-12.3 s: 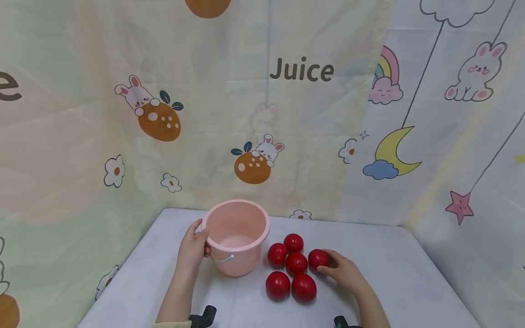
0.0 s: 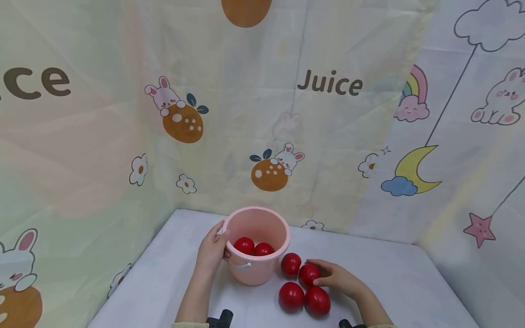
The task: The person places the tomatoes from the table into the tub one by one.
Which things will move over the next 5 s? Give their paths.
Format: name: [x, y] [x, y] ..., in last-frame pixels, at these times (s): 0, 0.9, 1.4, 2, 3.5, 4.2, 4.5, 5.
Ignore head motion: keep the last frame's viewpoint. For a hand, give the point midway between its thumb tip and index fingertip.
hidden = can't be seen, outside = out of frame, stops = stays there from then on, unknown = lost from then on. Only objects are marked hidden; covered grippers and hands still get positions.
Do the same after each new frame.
red tomato: [309, 275] [311, 272] [312, 266] [311, 228] [245, 224] [245, 233] [245, 233] [244, 246]
right hand: [311, 274] [313, 270] [314, 263] [313, 227] [245, 225] [244, 234] [244, 234] [244, 227]

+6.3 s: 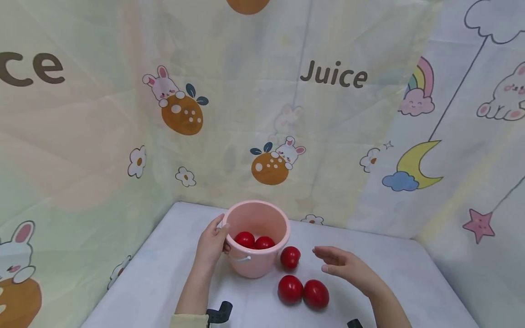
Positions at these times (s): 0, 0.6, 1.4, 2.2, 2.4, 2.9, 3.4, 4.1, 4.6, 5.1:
red tomato: [316, 294] [316, 294] [316, 293] [316, 292] [317, 290] [321, 267] [321, 244] [299, 216] [273, 206] [249, 218]
right hand: [319, 259] [316, 283] [316, 293] [317, 292] [318, 290] [322, 267] [323, 244] [300, 216] [271, 206] [249, 217]

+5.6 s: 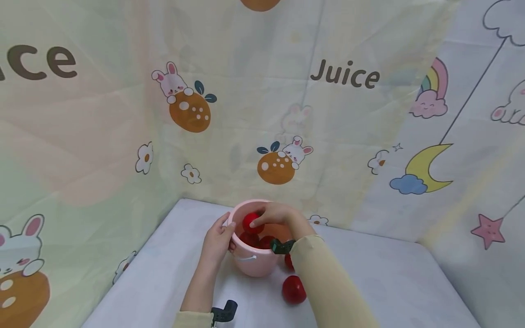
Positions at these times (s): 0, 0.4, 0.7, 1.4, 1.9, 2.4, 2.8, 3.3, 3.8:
right hand: [250, 223] [252, 228] [252, 225] [267, 201] [317, 206] [309, 244] [300, 253] [297, 256] [296, 257]

